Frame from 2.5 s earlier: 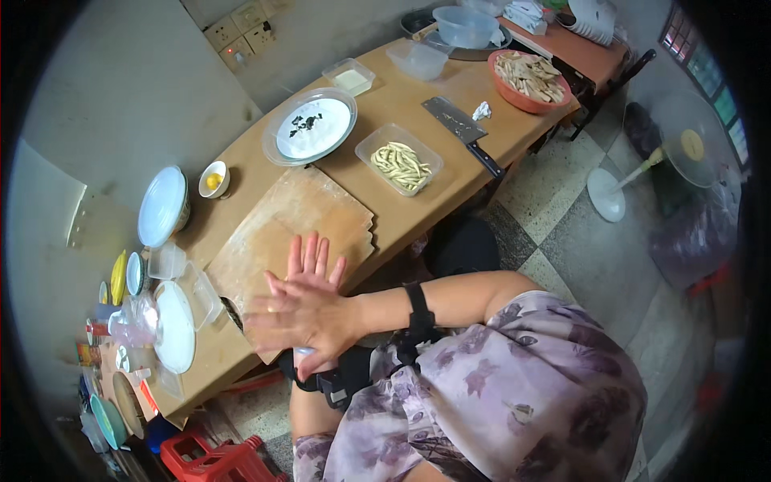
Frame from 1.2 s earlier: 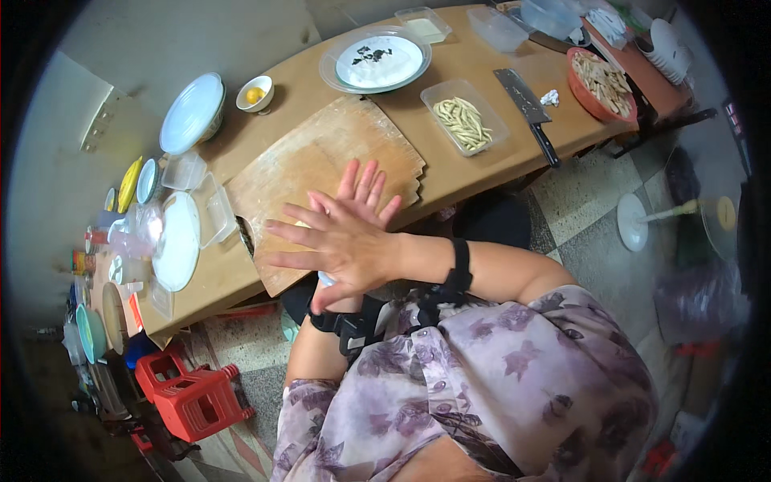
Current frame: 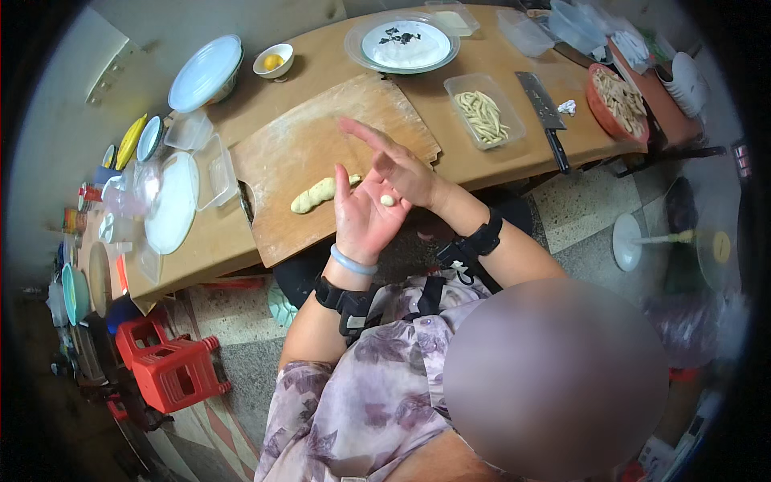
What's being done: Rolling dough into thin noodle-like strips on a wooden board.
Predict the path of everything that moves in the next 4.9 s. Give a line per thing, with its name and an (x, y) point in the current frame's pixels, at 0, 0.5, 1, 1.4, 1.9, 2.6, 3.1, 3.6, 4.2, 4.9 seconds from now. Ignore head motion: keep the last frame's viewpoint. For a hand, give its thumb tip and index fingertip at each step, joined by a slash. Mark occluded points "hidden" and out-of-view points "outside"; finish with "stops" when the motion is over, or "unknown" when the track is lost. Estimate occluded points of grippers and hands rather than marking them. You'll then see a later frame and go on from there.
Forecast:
small pale dough piece: (388, 200) (382, 194) (377, 189) (372, 184) (360, 181) (484, 84) hidden hidden hidden hidden
pale yellow dough log: (320, 193) (320, 193) (320, 193) (320, 193) (320, 193) (320, 193) (330, 188) (316, 193) (299, 203) (288, 209)
left hand: (338, 165)/(395, 147) (312, 169)/(369, 129) (303, 165)/(359, 133) (317, 169)/(376, 144) (323, 169)/(363, 147) (320, 184)/(311, 165) (345, 194)/(339, 176) (344, 191)/(338, 182) (345, 191)/(340, 179) (329, 175)/(323, 155)
right hand: (372, 165)/(344, 122) (326, 218)/(309, 164) (314, 175)/(342, 141) (355, 136)/(350, 99) (367, 186)/(375, 178) (492, 88)/(494, 87) (492, 95)/(494, 93) (442, 112)/(444, 106) (350, 184)/(350, 178) (362, 183)/(362, 180)

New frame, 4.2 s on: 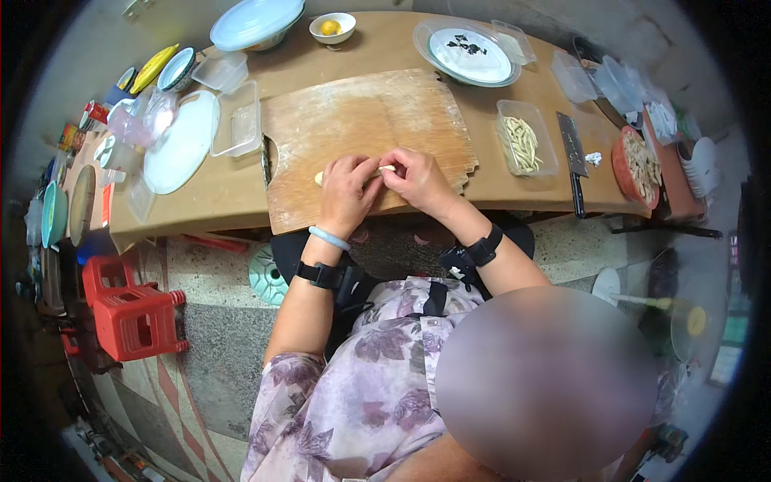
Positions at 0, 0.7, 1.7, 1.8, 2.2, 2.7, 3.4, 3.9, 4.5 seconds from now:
left hand: (377, 176)/(376, 163) (373, 155)/(370, 133) (349, 151)/(389, 127) (340, 152)/(384, 125) (348, 153)/(391, 128) (346, 164)/(404, 138) (350, 165)/(396, 139) (363, 162)/(406, 146) (347, 161)/(399, 142)
right hand: (386, 170)/(385, 164) (403, 173)/(404, 170) (351, 220)/(329, 153) (348, 252)/(319, 182) (340, 263)/(310, 192) (329, 282)/(286, 214) (356, 238)/(330, 168) (347, 230)/(327, 172) (339, 277)/(302, 209)

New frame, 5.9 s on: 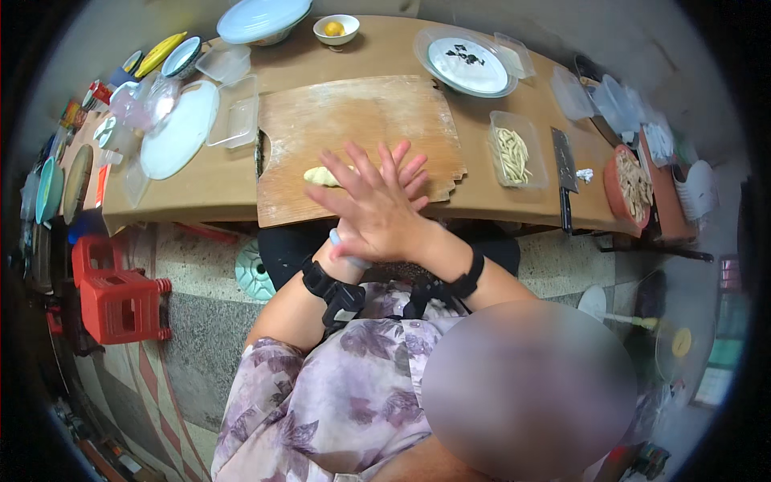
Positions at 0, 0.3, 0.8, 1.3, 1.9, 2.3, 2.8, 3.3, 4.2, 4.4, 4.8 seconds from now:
small pale dough piece: hidden hidden hidden hidden hidden hidden hidden (413, 197) (409, 181) (408, 178) (406, 172)
left hand: (357, 161)/(402, 146) (352, 148)/(399, 135) (349, 148)/(394, 136) (354, 150)/(403, 143) (367, 159)/(414, 149) (359, 162)/(404, 147) (366, 165)/(412, 153) (365, 156)/(430, 156) (353, 147)/(411, 134) (343, 153)/(394, 135) (351, 151)/(410, 145)
right hand: (329, 256)/(310, 185) (344, 226)/(332, 160) (356, 245)/(340, 190) (350, 227)/(352, 182) (344, 207)/(336, 145) (334, 236)/(315, 172) (340, 220)/(328, 167) (430, 148)/(406, 101) (354, 170)/(355, 120) (327, 219)/(319, 162) (424, 133)/(427, 96)

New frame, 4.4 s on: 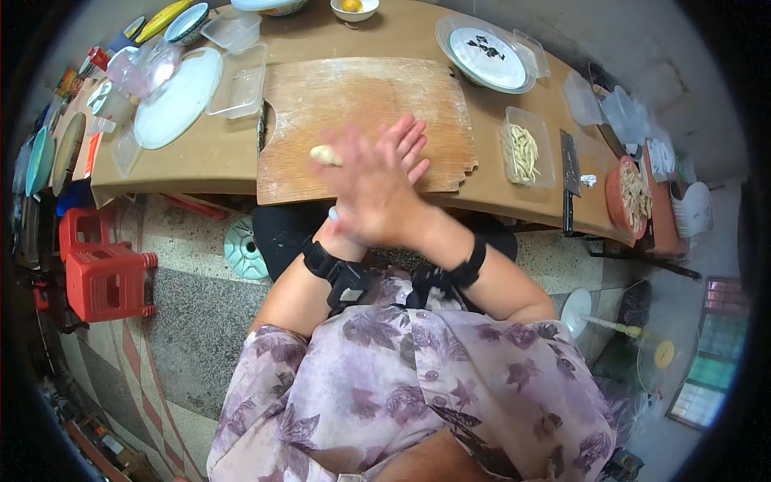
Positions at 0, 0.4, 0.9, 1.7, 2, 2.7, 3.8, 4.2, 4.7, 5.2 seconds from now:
small pale dough piece: (419, 163) (417, 156) (415, 159) (536, 146) hidden hidden hidden hidden hidden hidden
pale yellow dough log: (328, 154) (328, 154) (328, 154) (328, 154) (328, 154) (352, 154) stops
left hand: (352, 132)/(408, 117) (360, 130)/(423, 129) (369, 133)/(421, 133) (260, 142)/(290, 126) (265, 148)/(289, 136) (272, 150)/(299, 135) (277, 137)/(302, 124) (281, 133)/(303, 123) (286, 130)/(304, 121) (279, 133)/(299, 124)
right hand: (332, 201)/(327, 139) (441, 118)/(446, 80) (424, 168)/(427, 158) (539, 149)/(543, 148) (546, 153)/(550, 148) (390, 163)/(392, 152) (389, 155)/(392, 145) (385, 155)/(392, 144) (382, 151)/(385, 142) (381, 153)/(384, 147)

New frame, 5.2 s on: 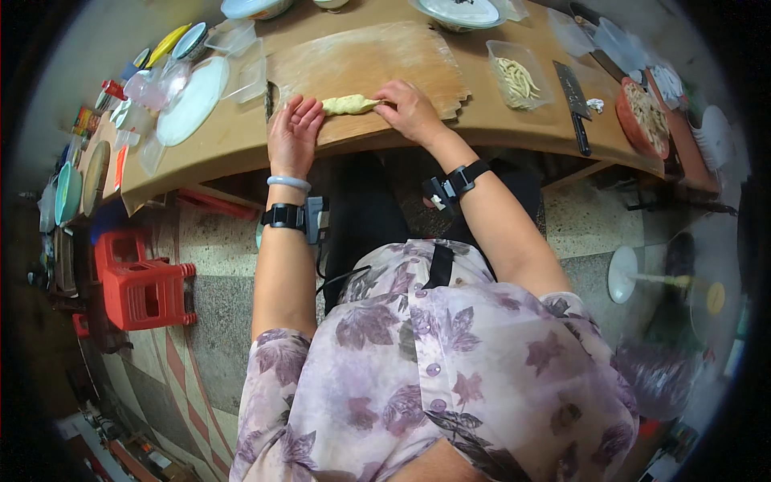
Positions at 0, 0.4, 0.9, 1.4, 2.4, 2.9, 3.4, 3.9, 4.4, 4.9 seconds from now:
small pale dough piece: hidden hidden hidden hidden hidden hidden hidden (467, 89) (428, 120) hidden
pale yellow dough log: (347, 105) (348, 104) (349, 105) (356, 102) (353, 93) (356, 88) (354, 89) (334, 105) (330, 106) (353, 99)
left hand: (283, 104)/(300, 96) (282, 107)/(301, 100) (291, 103)/(308, 96) (306, 92)/(318, 89) (401, 96)/(395, 89) (401, 97)/(401, 94) (400, 97)/(400, 97) (396, 110)/(388, 108) (382, 101)/(380, 92) (355, 115)/(377, 108)
right hand: (377, 106)/(379, 100) (381, 106)/(383, 101) (381, 105)/(377, 95) (387, 98)/(384, 93) (425, 82)/(421, 73) (425, 87)/(424, 81) (421, 88)/(422, 87) (466, 87)/(469, 85) (431, 119)/(425, 109) (361, 152)/(361, 130)

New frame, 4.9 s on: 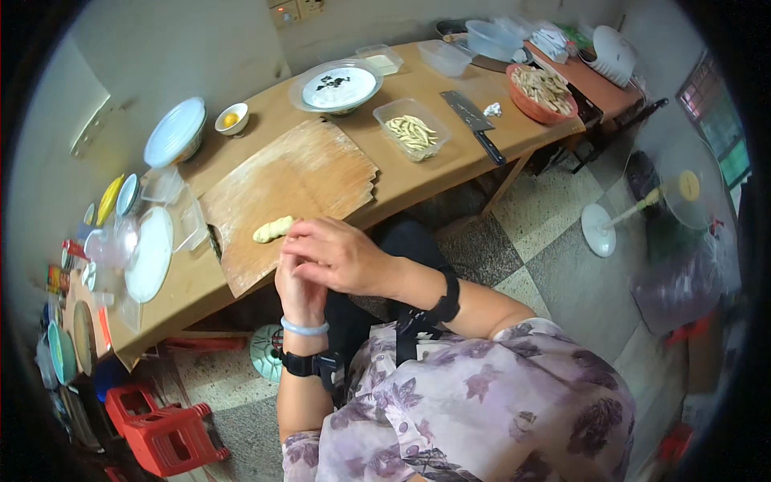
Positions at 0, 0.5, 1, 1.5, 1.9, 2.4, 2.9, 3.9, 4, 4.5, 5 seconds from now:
left hand: (285, 238)/(301, 222) (284, 254)/(327, 212) (286, 252)/(327, 212) unknown
right hand: (300, 272)/(293, 253) (277, 349)/(227, 299) (273, 320)/(232, 263) (280, 286)/(249, 229) (279, 287)/(245, 232) (300, 249)/(273, 192) (310, 261)/(278, 206) (322, 296)/(280, 249) (309, 328)/(256, 280) (295, 325)/(251, 278) (286, 312)/(242, 264)

